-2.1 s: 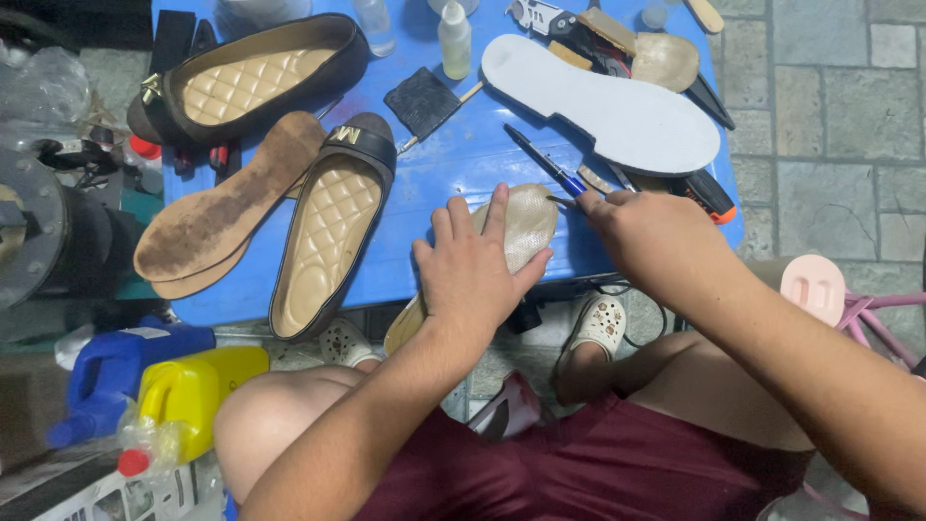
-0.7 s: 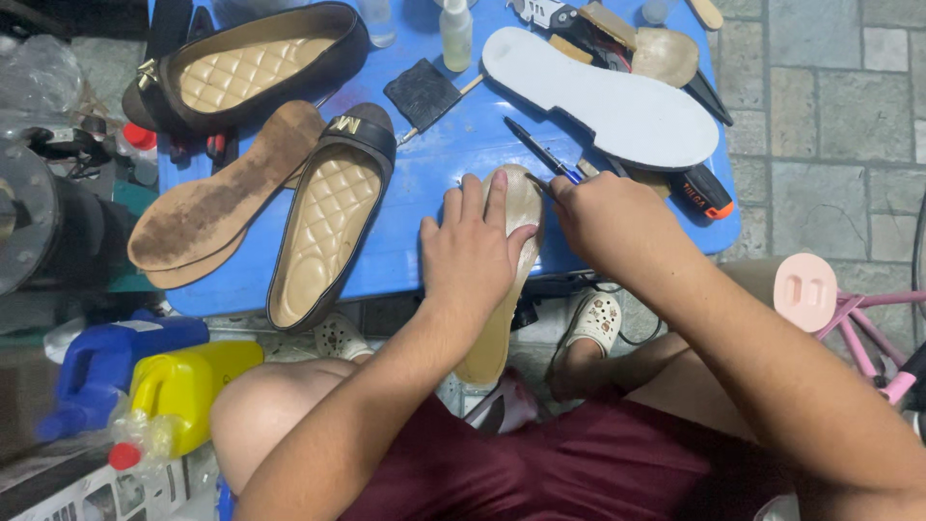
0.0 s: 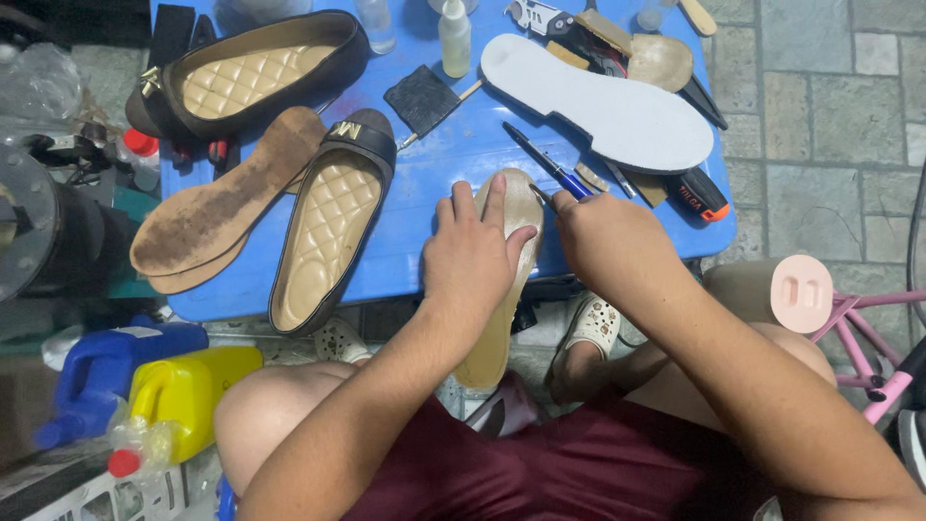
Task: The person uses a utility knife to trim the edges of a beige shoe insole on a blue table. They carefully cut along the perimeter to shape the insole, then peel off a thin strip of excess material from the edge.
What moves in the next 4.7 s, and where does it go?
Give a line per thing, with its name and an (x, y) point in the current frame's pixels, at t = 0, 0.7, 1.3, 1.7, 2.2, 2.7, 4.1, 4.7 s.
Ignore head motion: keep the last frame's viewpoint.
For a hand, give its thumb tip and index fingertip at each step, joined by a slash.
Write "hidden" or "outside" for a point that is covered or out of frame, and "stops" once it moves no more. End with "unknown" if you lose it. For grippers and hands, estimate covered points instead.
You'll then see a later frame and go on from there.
beige shoe insole: (503, 278) (499, 280) (497, 280) (497, 279) (494, 248) (482, 254) stops
gray utility knife: (557, 208) (563, 209) (561, 209) (560, 210) (598, 235) (586, 219) (560, 207) (571, 209)
left hand: (534, 232)/(494, 175) (534, 235)/(498, 177) (542, 241)/(496, 172) (545, 262)/(493, 175) (512, 281)/(494, 184) (501, 291)/(511, 195) (508, 295)/(479, 242) (507, 296)/(473, 246)
right hand: (565, 222)/(567, 215) (562, 223)/(564, 211) (558, 224)/(562, 210) (558, 227)/(560, 207) (591, 247)/(585, 222) (578, 230)/(571, 207) (577, 210)/(561, 198) (594, 220)/(572, 199)

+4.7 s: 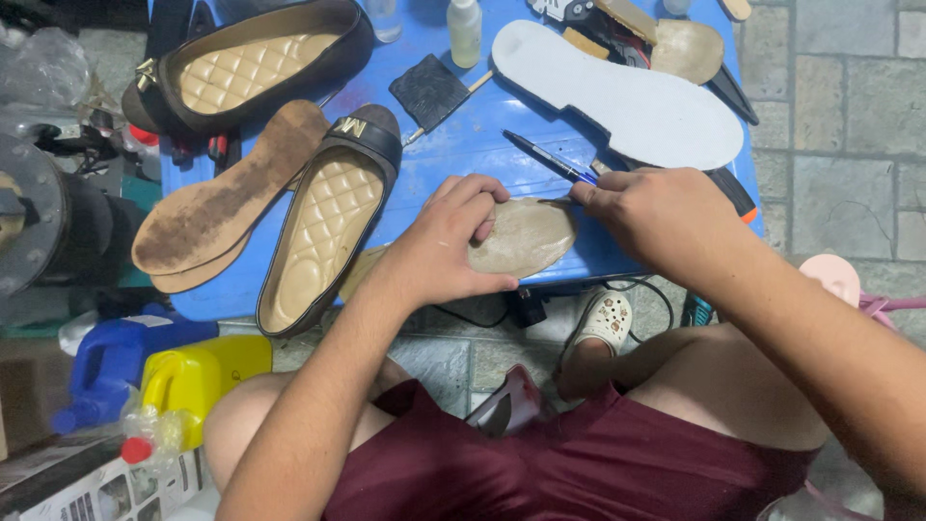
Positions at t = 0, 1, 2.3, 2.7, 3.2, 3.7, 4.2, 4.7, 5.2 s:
beige shoe insole: (486, 250) (486, 246) (480, 250) (493, 230) (501, 238) (503, 268) (503, 269) (502, 268) (501, 244)
gray utility knife: (579, 200) (591, 226) (577, 203) (560, 171) (560, 184) (559, 187) (555, 199) (560, 226) (587, 199)
left hand: (510, 289)/(475, 237) (508, 283)/(475, 235) (521, 268)/(511, 202) (531, 238)/(503, 177) (542, 241)/(501, 182) (527, 230)/(502, 179) (528, 228)/(502, 180) (527, 228)/(499, 180) (486, 201)/(478, 191)
right hand: (603, 211)/(580, 189) (607, 249)/(604, 228) (575, 220)/(574, 205) (564, 187)/(568, 176) (560, 202)/(564, 192) (560, 205)/(568, 197) (558, 222)/(568, 212) (559, 243)/(569, 225) (580, 213)/(581, 182)

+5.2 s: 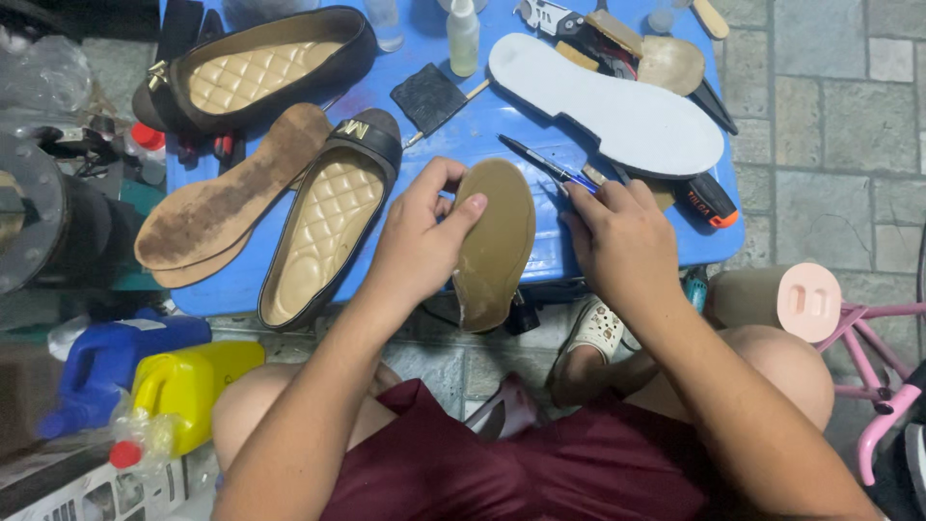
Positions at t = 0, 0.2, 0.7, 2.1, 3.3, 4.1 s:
beige shoe insole: (493, 246) (492, 265) (503, 313) (505, 335) (479, 272) (480, 269)
gray utility knife: (576, 203) (565, 210) (576, 225) stops
left hand: (478, 204)/(470, 195) (467, 231)/(467, 216) (478, 262)/(485, 271) (492, 276)/(494, 283) (479, 285)/(461, 251) (491, 296)/(462, 239)
right hand: (569, 216)/(569, 187) (551, 226)/(545, 194) (525, 295)/(518, 283) (498, 322)/(510, 325) (528, 298)/(511, 286) (531, 291)/(522, 278)

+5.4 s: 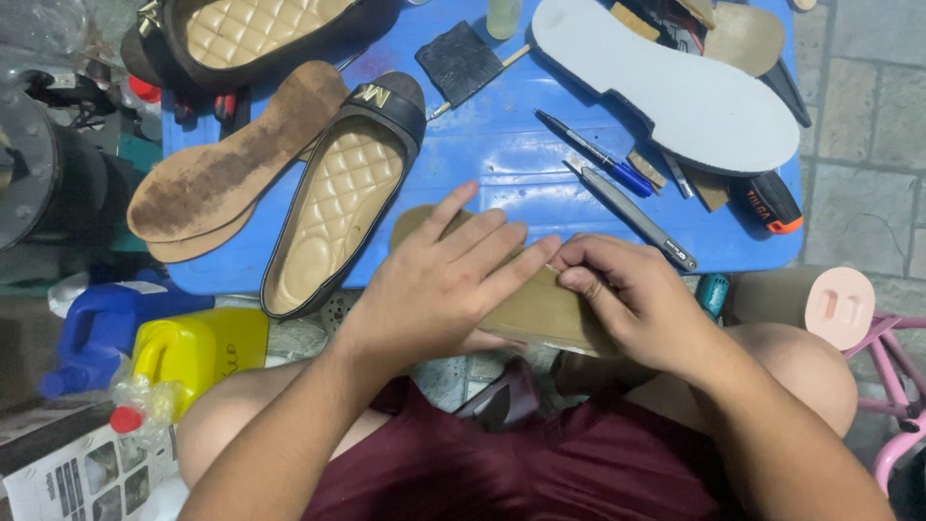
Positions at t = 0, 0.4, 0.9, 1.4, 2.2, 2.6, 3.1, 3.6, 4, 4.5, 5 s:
beige shoe insole: (524, 297) (519, 267) (523, 260) (522, 258) (519, 245) (516, 227) (508, 218) stops
gray utility knife: (632, 216) (632, 216) (632, 216) (632, 216) (626, 203) (673, 221) (618, 232) (577, 233) (547, 224) stops
left hand: (524, 351)/(555, 243) (505, 257)/(499, 241) (519, 278)/(517, 237) (512, 261)/(510, 250) (522, 264)/(505, 243) (482, 242)/(513, 194) (492, 239)/(497, 194) stops
right hand: (564, 273)/(557, 264) (528, 310)/(539, 234) (551, 280)/(543, 235) (544, 270)/(539, 239) (621, 238)/(623, 198) (669, 234)/(677, 204) (605, 246)/(607, 213) (558, 241)/(553, 214) (554, 234)/(538, 214) stops

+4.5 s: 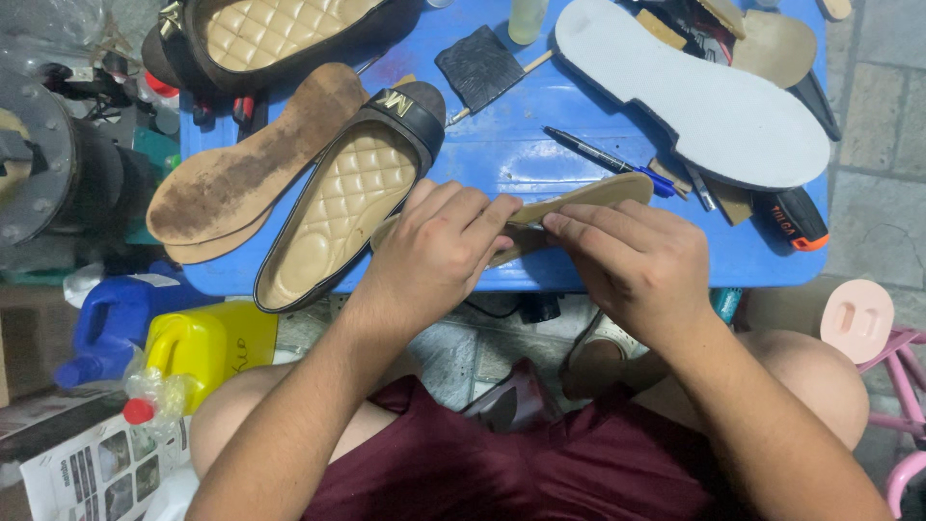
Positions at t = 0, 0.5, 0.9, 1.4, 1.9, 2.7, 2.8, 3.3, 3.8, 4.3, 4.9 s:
beige shoe insole: (522, 227) (523, 228) (523, 228) (524, 228) (527, 237) (511, 242) (510, 221) (525, 250) (523, 212) (538, 235) (538, 247)
gray utility knife: (557, 230) (557, 231) (552, 230) (555, 230) (569, 229) (615, 259) (613, 265) (593, 275) (607, 199) (583, 189) (572, 190)
left hand: (511, 243)/(515, 201) (513, 241)/(516, 200) (514, 241)/(518, 199) (511, 239)/(517, 199) (515, 245)/(538, 187) (515, 245)/(475, 190) (511, 230)/(482, 179) (516, 232)/(513, 191) (508, 210)/(488, 175) (516, 320)/(478, 296) (522, 257)/(510, 187)
right hand: (568, 242)/(552, 220) (568, 241)/(551, 221) (565, 244)/(549, 224) (574, 247)/(555, 226) (569, 244)/(568, 228) (583, 255)/(575, 241) (573, 258)/(564, 243) (562, 259)/(553, 244) (599, 214)/(602, 187) (563, 225)/(565, 190) (552, 217)/(557, 205)

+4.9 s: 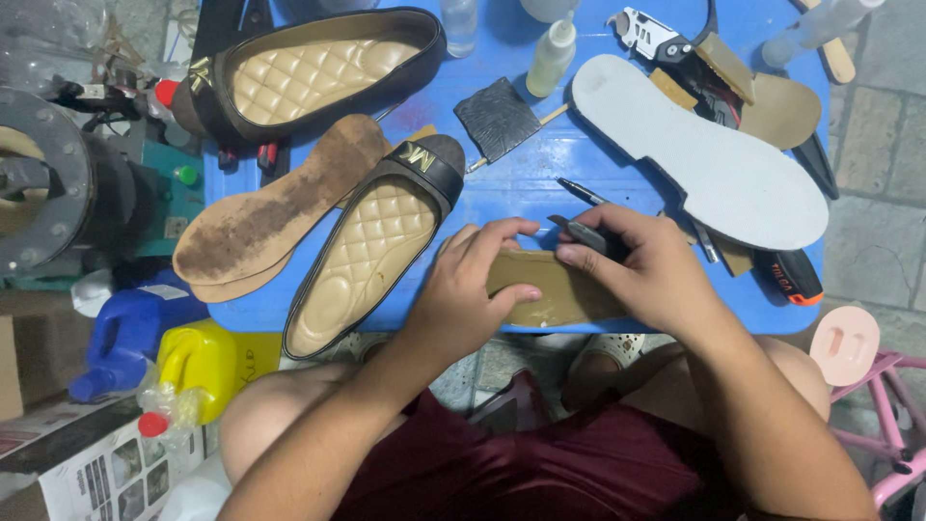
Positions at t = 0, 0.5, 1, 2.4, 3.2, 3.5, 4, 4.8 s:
gray utility knife: (593, 240) (586, 231) (606, 266) (600, 269) (633, 262) (633, 263) (643, 268) (665, 285)
left hand: (536, 296)/(529, 229) (539, 291)/(537, 245) (541, 293)/(539, 241) (532, 291)/(532, 258) (540, 286)/(524, 245) (541, 317)/(524, 275) (540, 310)/(525, 268) (542, 304)/(521, 266)
right hand: (567, 256)/(572, 241) (561, 242)/(573, 209) (584, 269)/(579, 252) (582, 275)/(576, 253) (582, 272)/(565, 244) (587, 285)/(562, 242) (601, 289)/(572, 248) (620, 296)/(593, 252)

